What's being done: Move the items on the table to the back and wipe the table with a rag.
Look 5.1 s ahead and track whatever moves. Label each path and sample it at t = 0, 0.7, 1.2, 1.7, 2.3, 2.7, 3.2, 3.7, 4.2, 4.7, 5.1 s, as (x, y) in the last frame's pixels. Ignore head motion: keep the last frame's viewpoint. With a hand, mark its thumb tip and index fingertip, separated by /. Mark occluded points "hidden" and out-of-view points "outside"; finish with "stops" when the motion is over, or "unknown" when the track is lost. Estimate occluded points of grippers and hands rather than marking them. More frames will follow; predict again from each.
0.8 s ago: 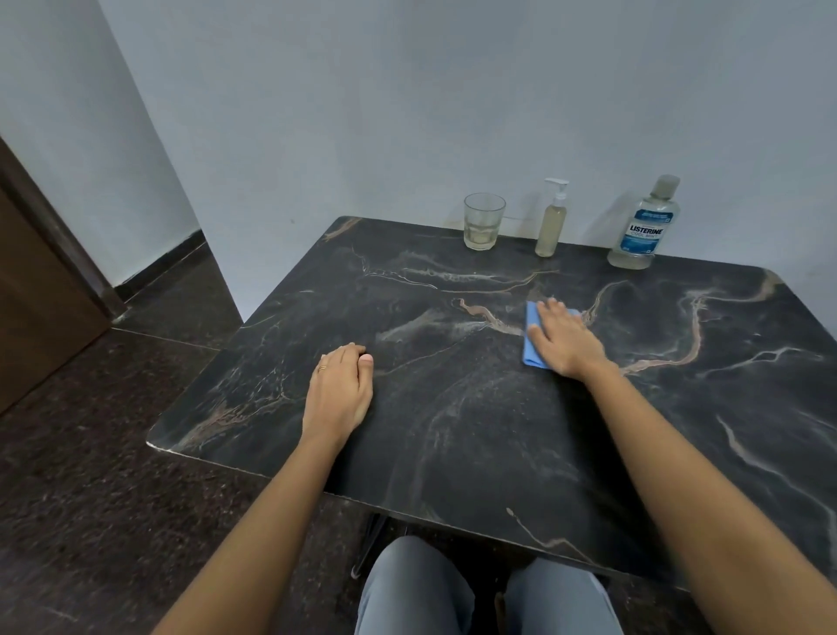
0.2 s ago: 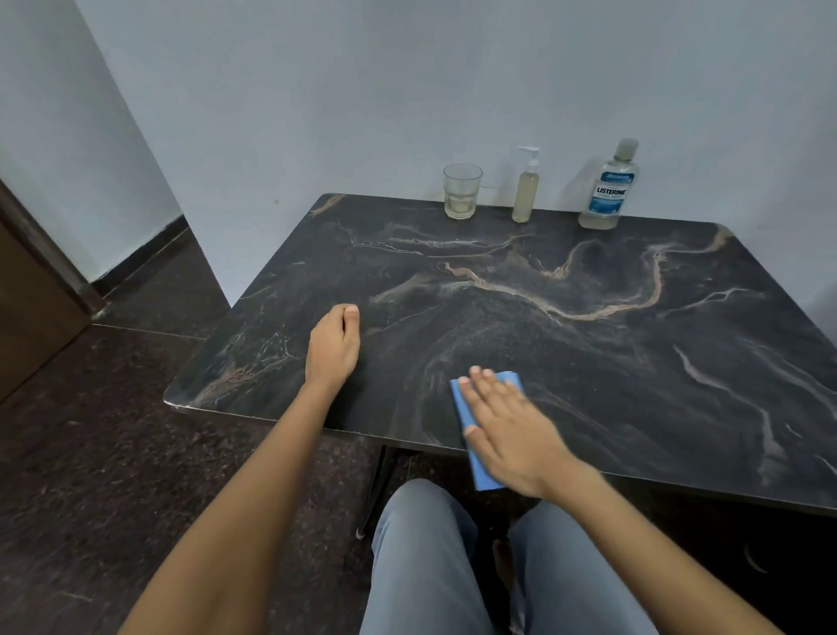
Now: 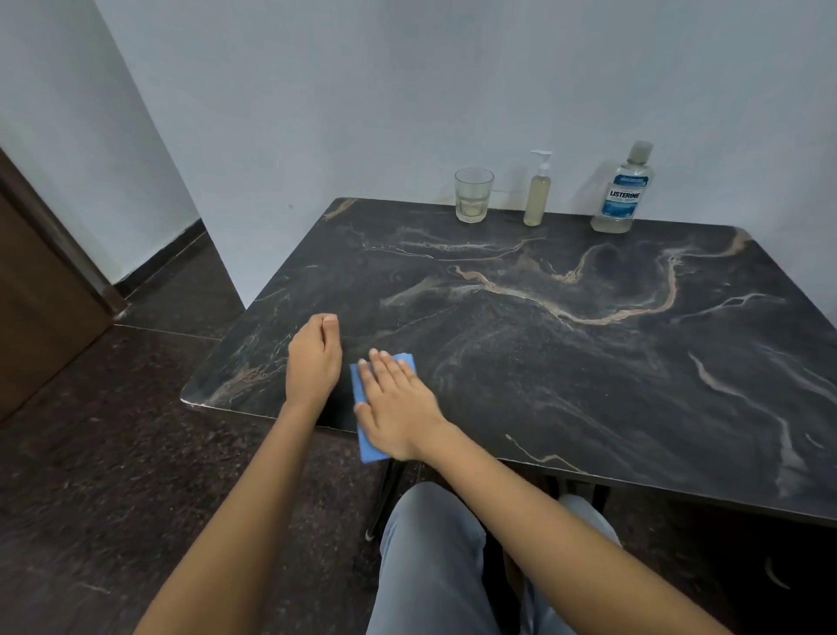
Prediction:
blue folded rag: (381, 406) (557, 333) (377, 403) (407, 300) (613, 366) (470, 419) (554, 425) (836, 452) (522, 380) (490, 312) (638, 304)
left hand: (325, 319)/(338, 328) (305, 334)/(317, 354) (302, 332)/(316, 332) (329, 335)/(328, 333) (329, 328)/(336, 350) (325, 328)/(349, 335) (470, 358)/(463, 359) (522, 368)/(510, 363) (478, 341)/(480, 335) (467, 312)/(466, 318) (475, 317)/(470, 323)
right hand: (358, 392)/(367, 354) (546, 323)/(556, 303) (351, 390)/(353, 353) (395, 293)/(403, 273) (611, 361)/(625, 339) (453, 405)/(473, 366) (555, 411)/(569, 374) (829, 440)/outside (502, 372)/(511, 337) (482, 302)/(489, 280) (641, 294)/(651, 279)

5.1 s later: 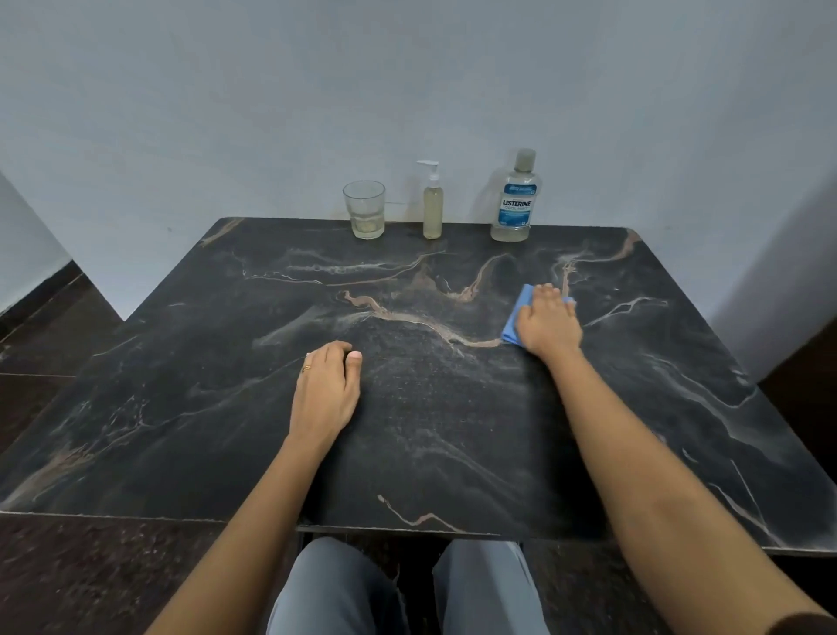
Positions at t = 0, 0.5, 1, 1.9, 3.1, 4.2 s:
blue folded rag: (531, 317) (691, 428) (501, 352) (328, 460) (268, 251) (274, 230)
left hand: (352, 354)/(352, 358) (355, 357)/(359, 367) (334, 353)/(345, 354) (241, 373)/(257, 383) (223, 293)/(233, 308) (244, 289)/(240, 299)
right hand: (531, 307)/(542, 290) (674, 420)/(704, 399) (478, 340)/(516, 320) (300, 505)/(295, 421) (284, 232)/(267, 224) (290, 240)/(273, 235)

